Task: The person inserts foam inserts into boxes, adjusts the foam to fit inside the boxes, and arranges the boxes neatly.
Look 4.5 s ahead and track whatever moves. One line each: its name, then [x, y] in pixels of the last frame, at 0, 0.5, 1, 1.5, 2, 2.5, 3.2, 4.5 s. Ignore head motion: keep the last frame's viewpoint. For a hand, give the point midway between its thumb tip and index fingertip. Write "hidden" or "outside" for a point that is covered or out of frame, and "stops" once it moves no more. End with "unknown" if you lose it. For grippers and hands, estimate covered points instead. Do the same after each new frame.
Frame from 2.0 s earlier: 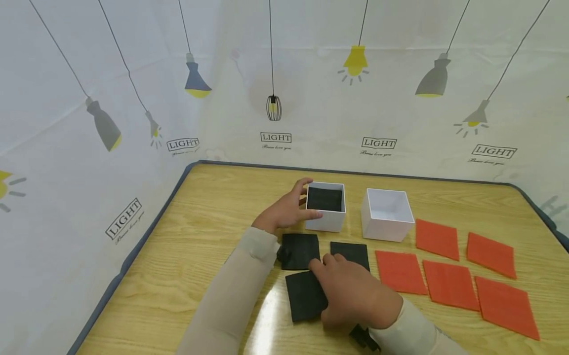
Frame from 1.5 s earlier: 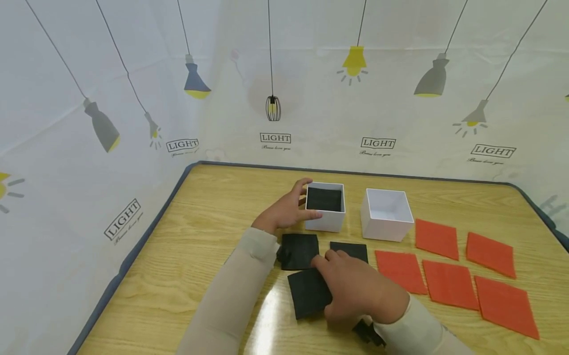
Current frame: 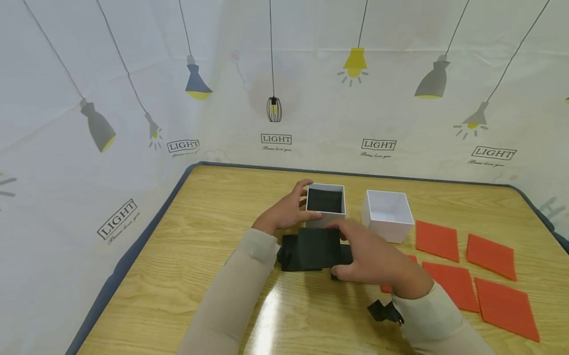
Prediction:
black foam square: [319, 248] [322, 237] [325, 214] [327, 204] [327, 196] stops
right hand: [328, 243] [330, 234] [331, 217] [333, 204] [331, 195] [330, 193] [330, 189] [330, 197]

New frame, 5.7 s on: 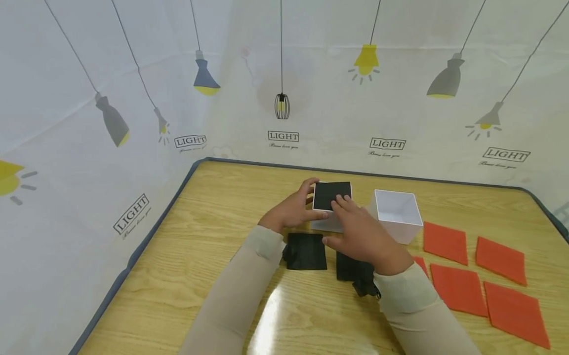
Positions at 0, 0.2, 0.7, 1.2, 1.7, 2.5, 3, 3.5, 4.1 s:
right hand: [326, 219] [326, 216] [324, 216] [323, 216] [323, 216] [322, 217] [327, 211] [341, 214] [357, 235]

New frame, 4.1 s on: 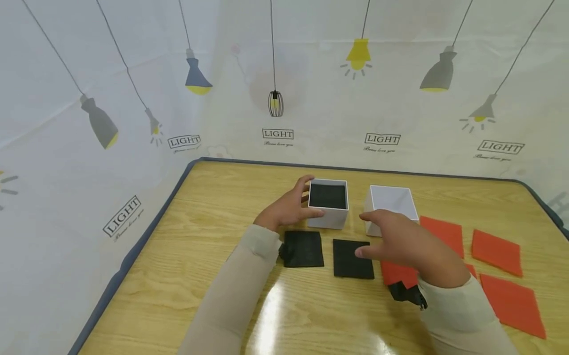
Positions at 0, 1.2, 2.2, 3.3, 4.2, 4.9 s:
black foam square: [352, 258] [351, 259] [348, 255] [352, 238] [344, 220] [334, 198]
right hand: [353, 232] [357, 261] [356, 253] [354, 233] [348, 217] [339, 196]

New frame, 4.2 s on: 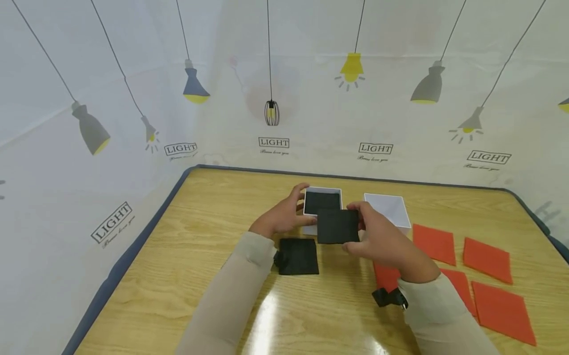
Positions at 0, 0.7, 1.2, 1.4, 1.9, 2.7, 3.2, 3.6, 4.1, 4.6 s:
black foam square: [338, 226] [327, 206] [324, 200] stops
right hand: [342, 224] [333, 203] [331, 196] [332, 195] [331, 196] [325, 199] [318, 213] [317, 216] stops

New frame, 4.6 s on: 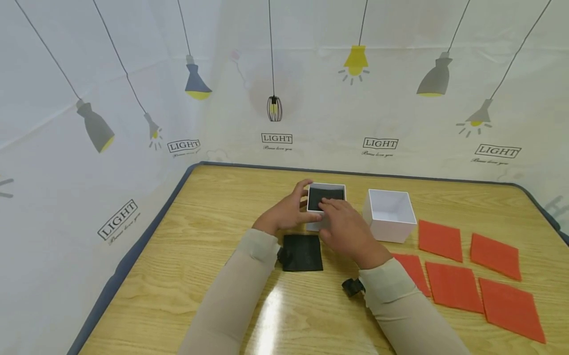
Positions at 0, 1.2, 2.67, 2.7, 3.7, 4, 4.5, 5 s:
black foam square: [302, 252] [302, 252] [302, 252] [302, 252] [304, 252] [304, 252] [312, 250] [319, 243]
right hand: [319, 215] [318, 213] [311, 250] [311, 251] [317, 247] [315, 244] [322, 243] [329, 237]

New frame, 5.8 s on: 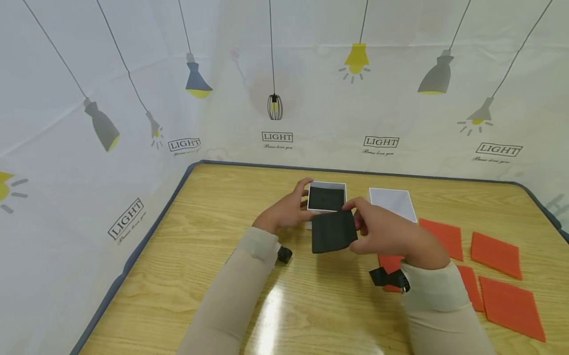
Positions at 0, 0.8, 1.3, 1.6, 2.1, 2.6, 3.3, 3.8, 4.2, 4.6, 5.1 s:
black foam square: [334, 232] [325, 203] [327, 197] stops
right hand: [345, 225] [336, 203] [339, 198] [338, 198] [333, 201] [327, 205] [321, 214] stops

